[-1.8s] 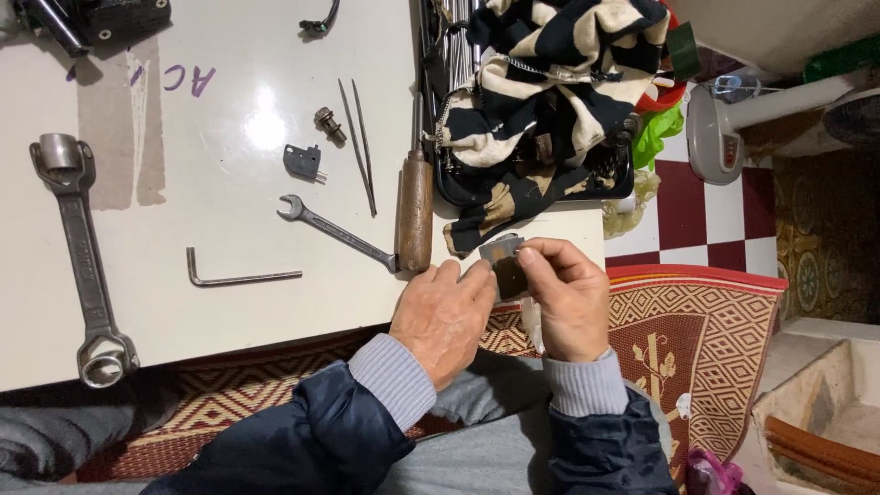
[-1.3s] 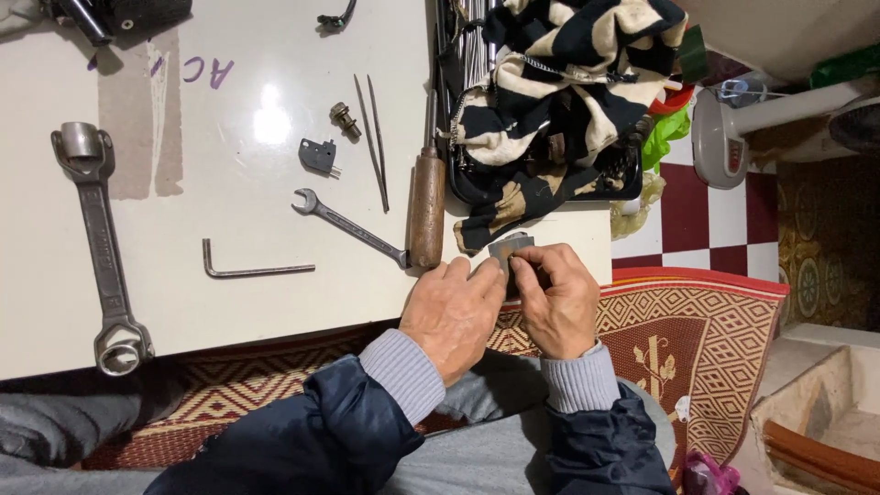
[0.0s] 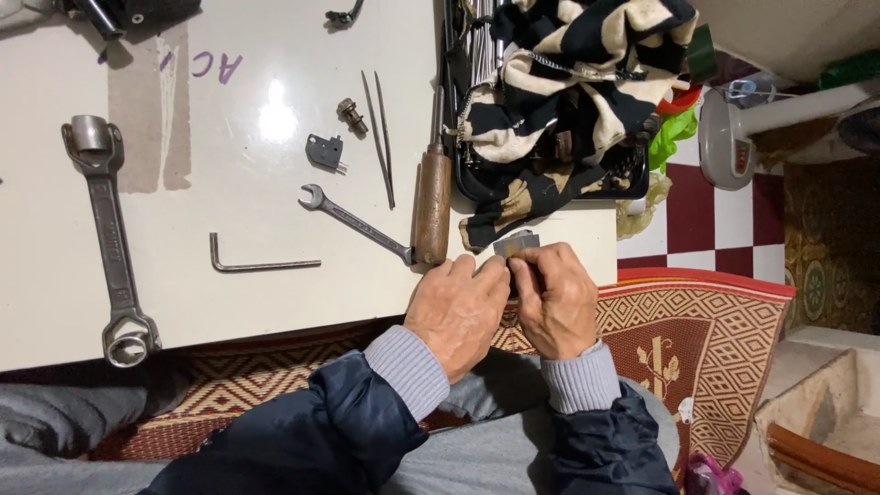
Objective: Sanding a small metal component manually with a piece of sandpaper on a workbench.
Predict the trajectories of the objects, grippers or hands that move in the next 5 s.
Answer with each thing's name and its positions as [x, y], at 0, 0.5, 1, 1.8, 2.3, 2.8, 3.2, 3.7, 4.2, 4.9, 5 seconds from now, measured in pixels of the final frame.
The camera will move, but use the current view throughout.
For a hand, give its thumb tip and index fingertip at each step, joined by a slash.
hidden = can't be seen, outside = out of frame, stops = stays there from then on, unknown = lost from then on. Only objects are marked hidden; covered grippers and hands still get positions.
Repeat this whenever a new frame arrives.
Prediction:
small metal component: hidden hidden hidden [512, 255] [523, 253] [522, 248] [529, 251] [540, 255] [551, 259] [509, 254] [510, 252]
right hand: [518, 259]/[514, 259] [522, 252]/[524, 252] [521, 253]/[520, 254] [520, 252]/[516, 255] [528, 256]/[522, 253] [530, 249]/[529, 247] [524, 251]/[525, 252] [523, 256]/[521, 257] [564, 251]/[549, 258] [515, 257]/[515, 255] [516, 255]/[515, 253]

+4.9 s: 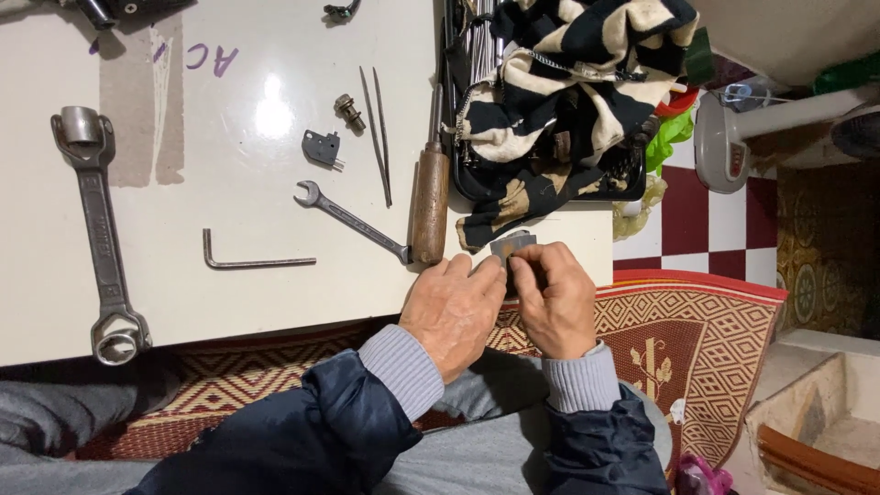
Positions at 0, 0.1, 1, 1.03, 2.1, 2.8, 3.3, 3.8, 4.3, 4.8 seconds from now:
small metal component: [510, 256] [510, 254] [547, 246] [548, 247] [560, 249] [562, 249] [558, 255] [559, 258] [567, 258] [567, 253]
gray piece of sandpaper: [509, 252] [509, 250] [558, 257] stops
black and beige striped rag: [518, 199] [518, 199] [531, 193] [532, 194] [553, 208] [564, 204] [563, 205] [568, 204] stops
left hand: [490, 296]/[499, 273] [488, 295]/[499, 271] [482, 232]/[488, 210] [482, 232]/[488, 212] [541, 244]/[541, 239] [553, 256]/[554, 237] [540, 258]/[544, 244] [547, 262]/[555, 251] [549, 263]/[551, 251] [559, 259]/[557, 243]
right hand: [516, 259]/[516, 257] [517, 257]/[516, 255] [562, 243]/[548, 238] [563, 244]/[550, 240] [560, 255]/[548, 256] [570, 252]/[559, 248] [564, 255]/[555, 258] [566, 260]/[556, 262] [573, 261]/[563, 264] [576, 259]/[568, 257]

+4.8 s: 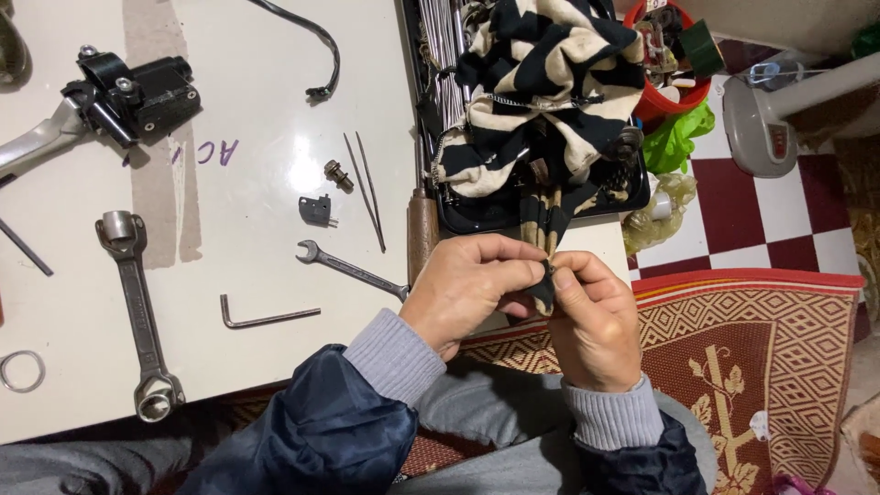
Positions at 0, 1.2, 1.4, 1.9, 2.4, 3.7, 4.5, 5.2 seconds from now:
small metal component: [551, 265] [541, 267] [542, 263] [541, 263] [545, 274] [529, 300] [526, 296] hidden
black and beige striped rag: [543, 220] [537, 220] [539, 219] [539, 219] [524, 215] stops
left hand: [536, 273]/[539, 258] [531, 276]/[536, 256] [524, 277]/[529, 254] [524, 274]/[526, 252] [532, 290]/[533, 256] [512, 300]/[523, 281] [503, 309]/[505, 302] [501, 310]/[506, 299]
right hand: [561, 270]/[554, 268] [544, 271]/[540, 268] [545, 269]/[540, 269] [547, 267]/[540, 267] [558, 270]/[548, 268] [535, 304]/[533, 301] [531, 299]/[529, 300] [535, 291]/[530, 295]

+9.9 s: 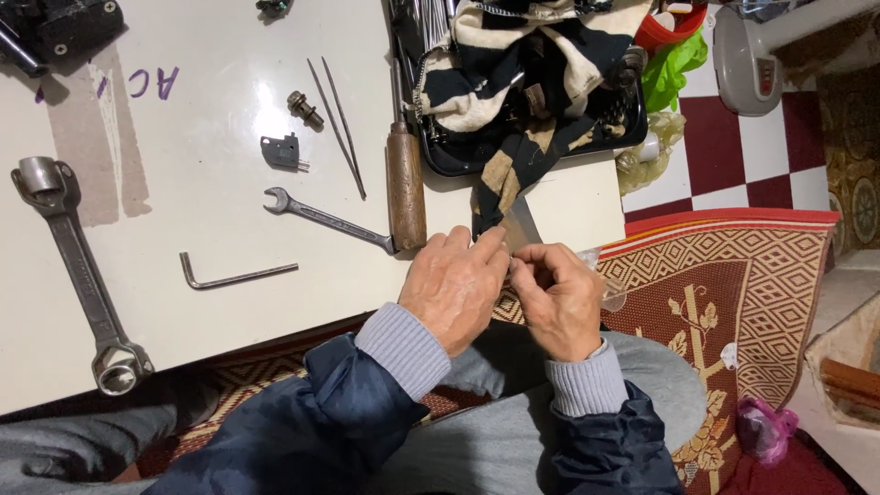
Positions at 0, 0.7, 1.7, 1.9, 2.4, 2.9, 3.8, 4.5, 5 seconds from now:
left hand: [485, 273]/[499, 250] [484, 271]/[500, 251] [494, 259]/[496, 256] stops

